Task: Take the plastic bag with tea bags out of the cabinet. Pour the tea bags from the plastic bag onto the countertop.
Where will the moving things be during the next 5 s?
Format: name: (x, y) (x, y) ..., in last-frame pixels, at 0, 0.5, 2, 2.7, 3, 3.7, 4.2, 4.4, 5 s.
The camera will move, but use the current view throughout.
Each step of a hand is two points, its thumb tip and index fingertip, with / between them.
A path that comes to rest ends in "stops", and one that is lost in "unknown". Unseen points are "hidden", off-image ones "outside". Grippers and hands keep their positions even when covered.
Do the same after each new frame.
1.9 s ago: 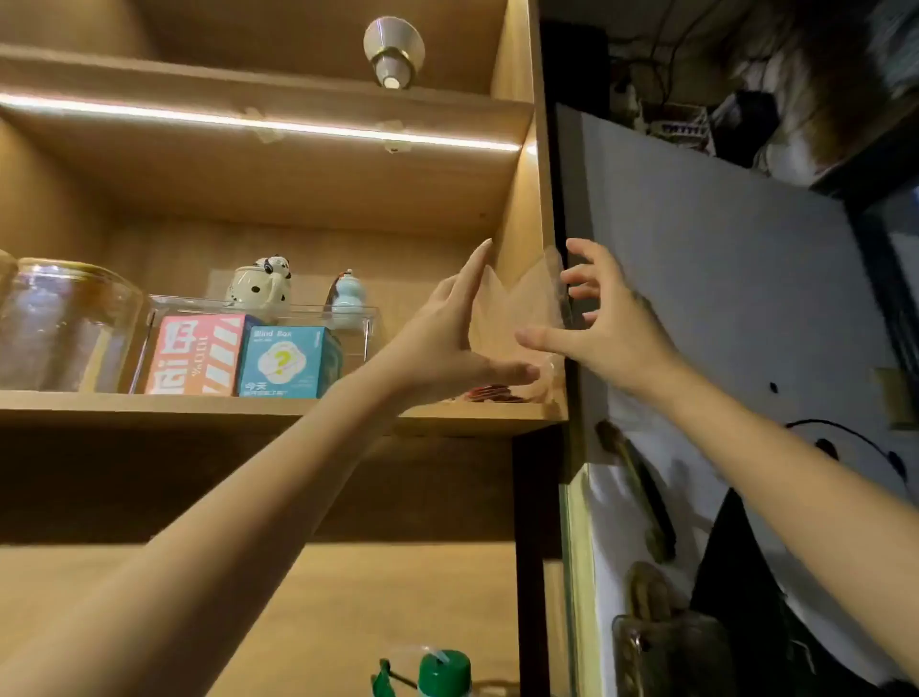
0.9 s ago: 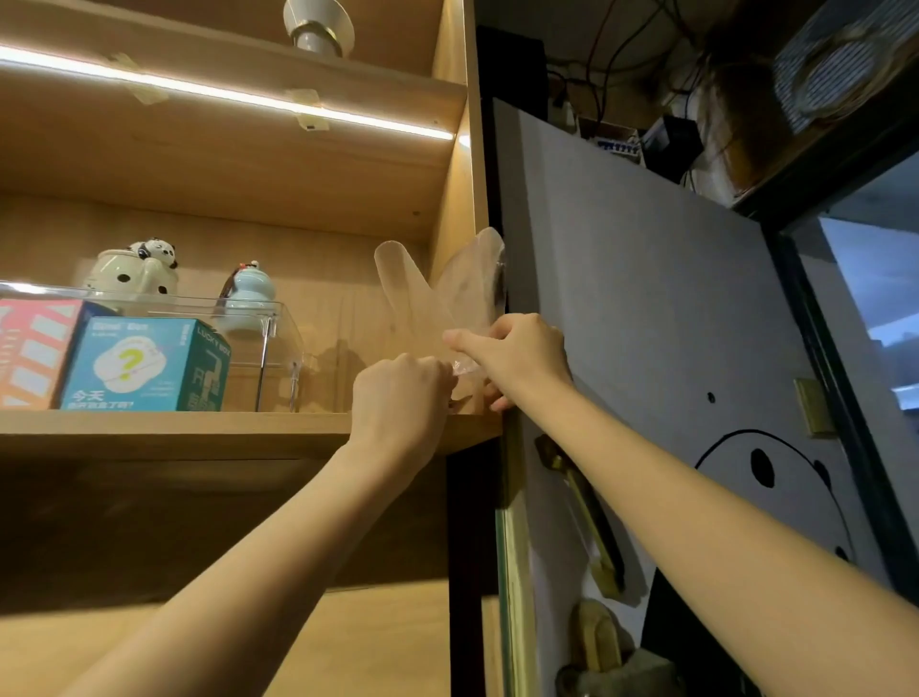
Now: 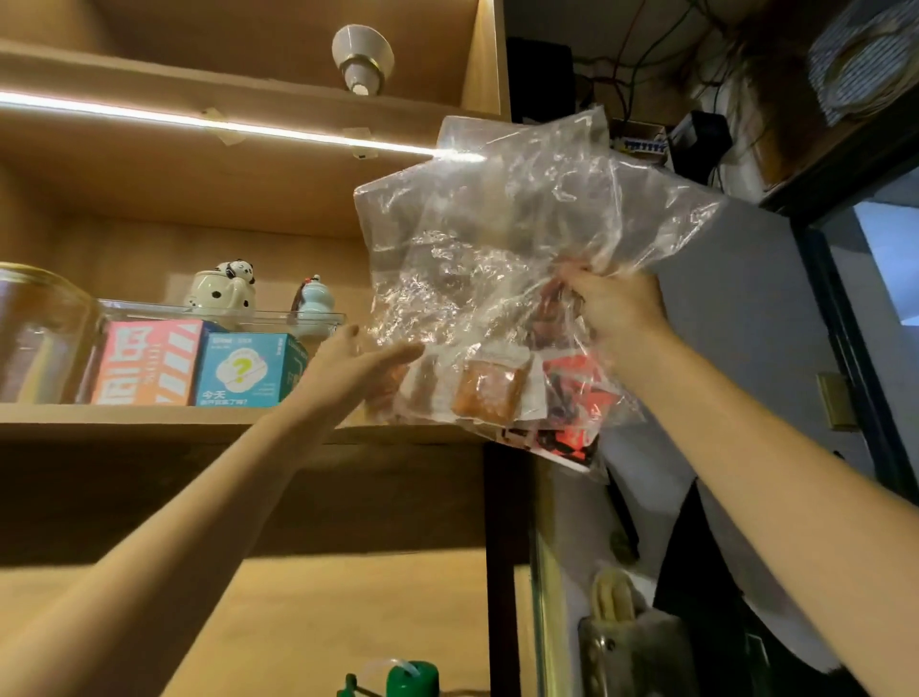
clear plastic bag (for brown tea bags): (495, 295) (402, 511) hidden hidden hidden hidden hidden hidden hidden
clear plastic bag (for red tea bags): (538, 295) (448, 464) hidden hidden hidden hidden hidden hidden hidden
bunch of brown and white tea bags: (467, 385) (401, 649) hidden hidden hidden hidden hidden hidden hidden
bunch of red tea bags: (567, 402) (569, 637) hidden hidden hidden hidden hidden hidden hidden
left hand: (434, 348)/(386, 325) (312, 510)/(320, 482) unknown
right hand: (548, 262)/(550, 264) (495, 415)/(489, 416) unknown

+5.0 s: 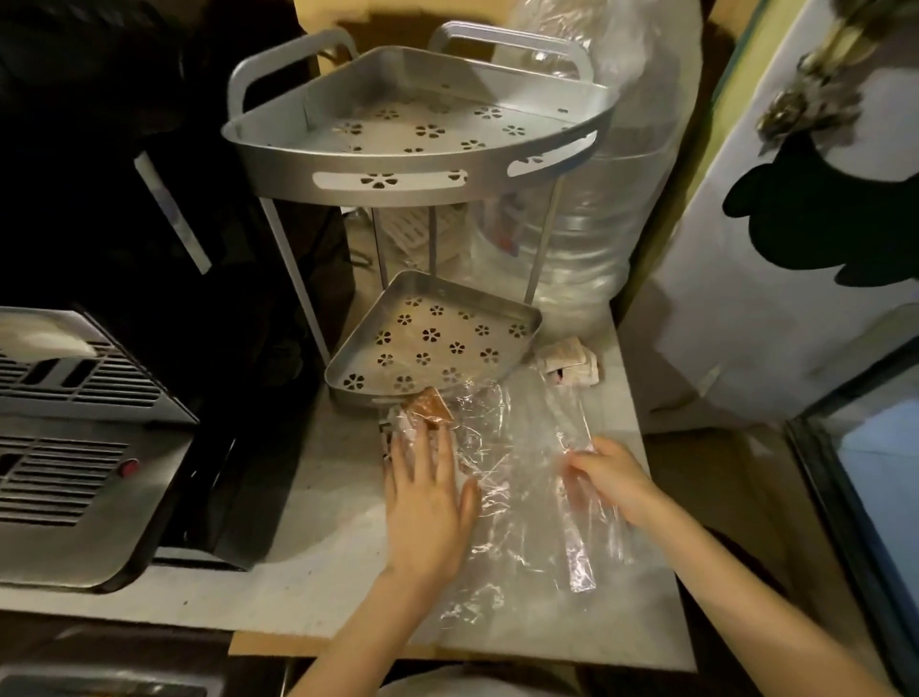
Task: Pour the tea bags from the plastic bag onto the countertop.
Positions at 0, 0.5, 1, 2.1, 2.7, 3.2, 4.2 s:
clear plastic bag (for brown tea bags): (503, 496) (512, 498) (476, 517) (528, 525) stops
clear plastic bag (for red tea bags): (495, 503) (493, 494) (453, 512) (484, 512) stops
bunch of brown and white tea bags: (427, 431) (471, 435) (435, 448) (476, 448) stops
bunch of red tea bags: (392, 453) (404, 464) (355, 472) (357, 493) stops
left hand: (475, 468)/(443, 424) (505, 484)/(487, 428) (443, 505)/(437, 448) (481, 488)/(466, 464) (541, 449)/(522, 404) (550, 466)/(521, 407) (493, 463)/(486, 428)
right hand: (568, 458)/(565, 462) (530, 477)/(516, 471) (506, 493)/(497, 502) (547, 426)/(542, 372) (569, 410)/(566, 412) (665, 401)/(663, 395) (557, 406)/(551, 381)

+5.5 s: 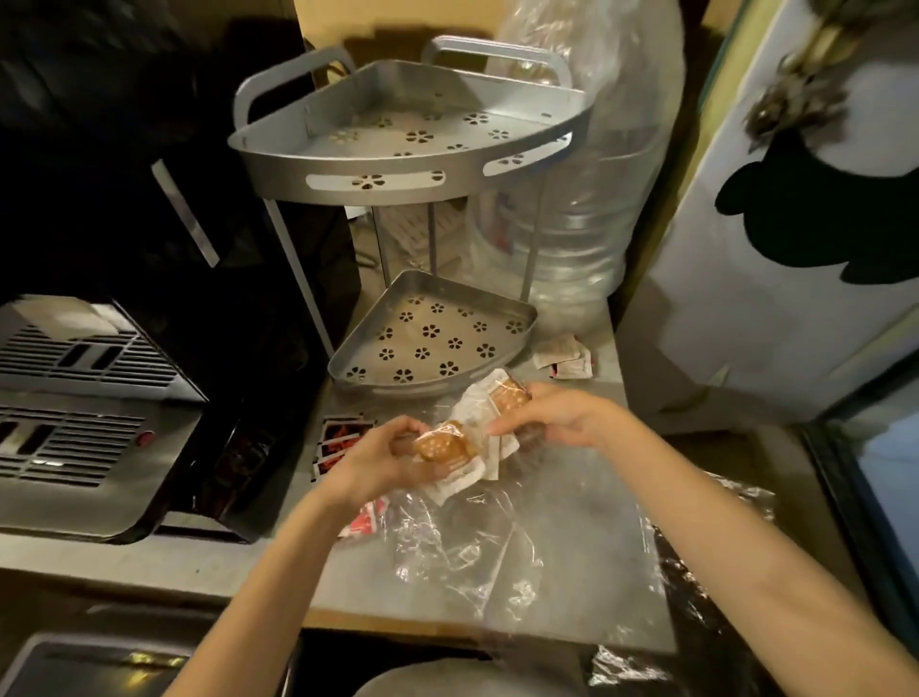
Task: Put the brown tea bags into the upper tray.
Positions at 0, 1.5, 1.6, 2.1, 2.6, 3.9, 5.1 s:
clear plastic bag (for brown tea bags): (503, 525) outside outside outside outside outside outside
bunch of brown and white tea bags: (471, 431) hidden hidden outside outside outside (431, 101)
left hand: (453, 480)/(440, 442) outside unknown

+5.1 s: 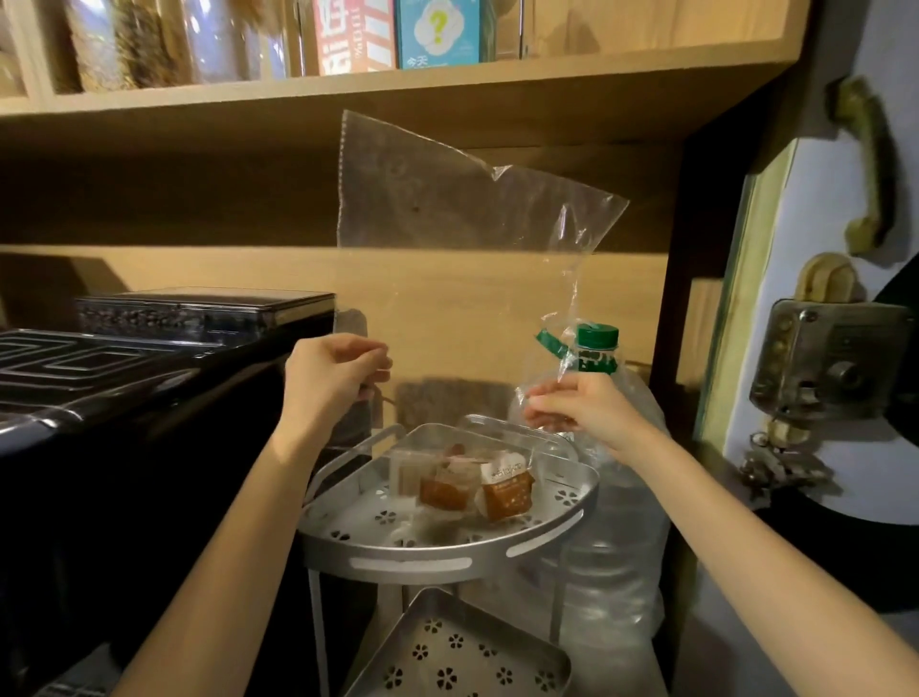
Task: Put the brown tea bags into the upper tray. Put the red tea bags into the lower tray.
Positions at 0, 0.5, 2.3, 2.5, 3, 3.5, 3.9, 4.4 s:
clear plastic bag (for brown tea bags): (459, 316) (463, 241) outside outside outside outside outside outside
bunch of brown and white tea bags: (462, 486) (454, 504) stops
left hand: (380, 347)/(385, 344) (370, 265)/(379, 260) outside/(426, 696) outside outside outside outside outside
right hand: (531, 405)/(527, 398) (561, 311)/(542, 321) outside/(635, 651) outside/(593, 667) (634, 687)/outside outside outside outside

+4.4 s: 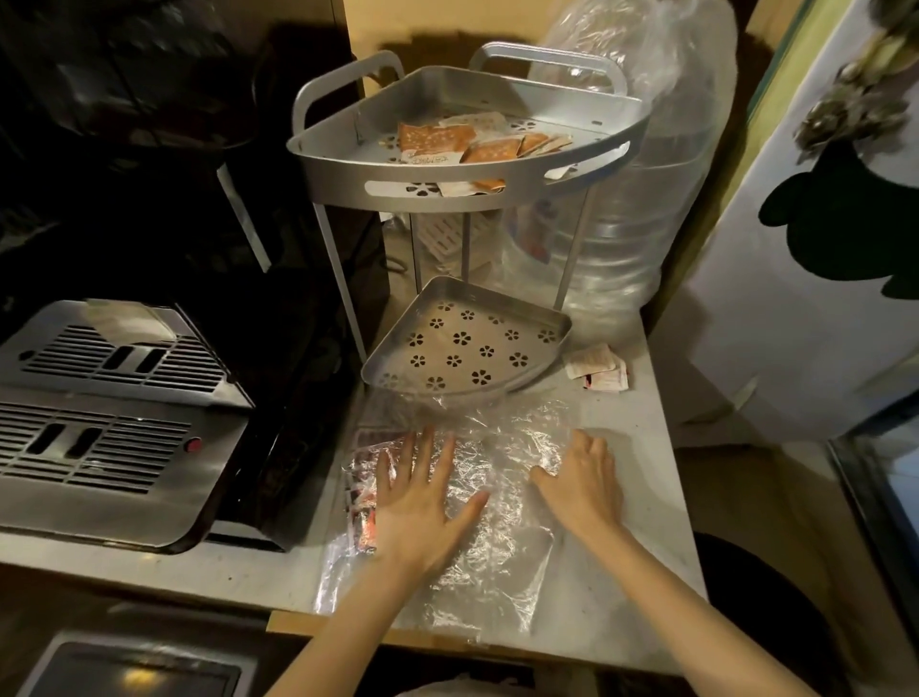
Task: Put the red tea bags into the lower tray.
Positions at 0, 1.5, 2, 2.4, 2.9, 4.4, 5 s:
clear plastic bag (for brown tea bags): (445, 517) (396, 513) (427, 484) stops
clear plastic bag (for red tea bags): (459, 510) (583, 507) (593, 510) (593, 510) (602, 498) (593, 520) (611, 518)
bunch of red tea bags: (372, 492) (498, 497) (491, 473) (491, 473) (491, 473) (524, 487) (566, 483)
left hand: (487, 485)/(450, 421) (448, 476)/(420, 431) (552, 424)/(556, 401) (610, 450)/(600, 406) (612, 452)/(603, 408) (549, 466)/(520, 426) (569, 454)/(553, 421)
right hand: (531, 468)/(574, 431) (657, 464)/(657, 450) (627, 429)/(645, 365) (648, 411)/(632, 396) (743, 388)/(736, 383) (525, 450)/(544, 415) (586, 452)/(584, 440)

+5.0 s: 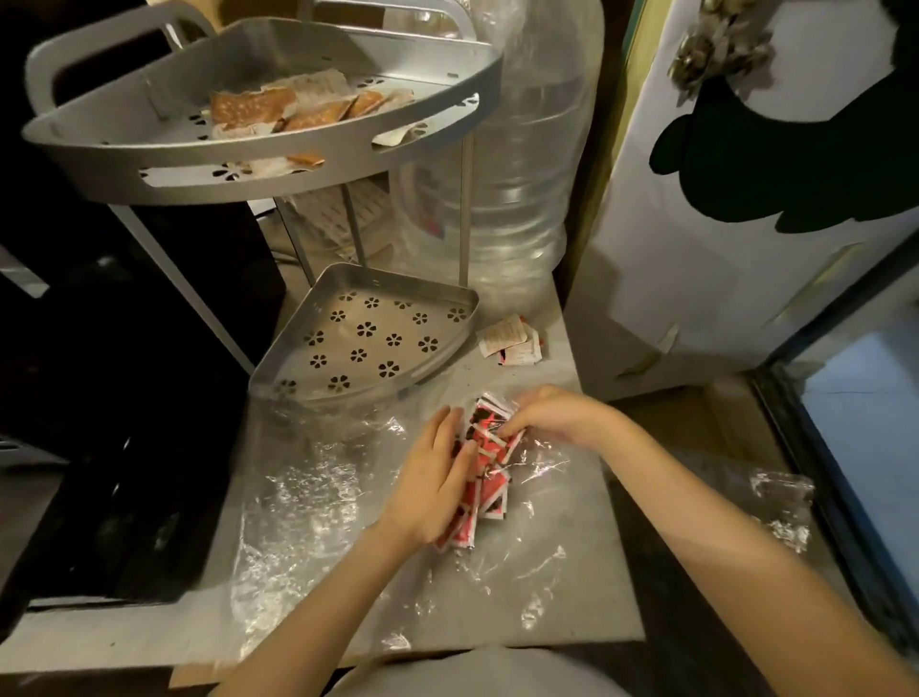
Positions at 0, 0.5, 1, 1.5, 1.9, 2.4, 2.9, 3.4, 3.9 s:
clear plastic bag (for red tea bags): (517, 503) (540, 481) (518, 439) (424, 268) (219, 146) (344, 289) (337, 277) stops
bunch of red tea bags: (480, 469) (509, 412) (491, 352) (435, 187) (349, 86) (363, 300) (346, 310) (333, 312) (342, 318)
left hand: (474, 441)/(461, 406) (475, 418)/(443, 397) (475, 368)/(477, 365) (407, 227)/(413, 195) (289, 168)/(318, 78) (320, 332)/(330, 266) (300, 277)/(308, 271) (295, 255)/(291, 258) (288, 295)/(295, 302)
right hand: (497, 433)/(499, 420) (549, 392)/(540, 391) (535, 360)/(522, 349) (499, 226)/(485, 161) (418, 169)/(401, 97) (420, 300)/(407, 278) (419, 247)/(415, 243) (420, 240)/(410, 236) (403, 236)/(409, 231)

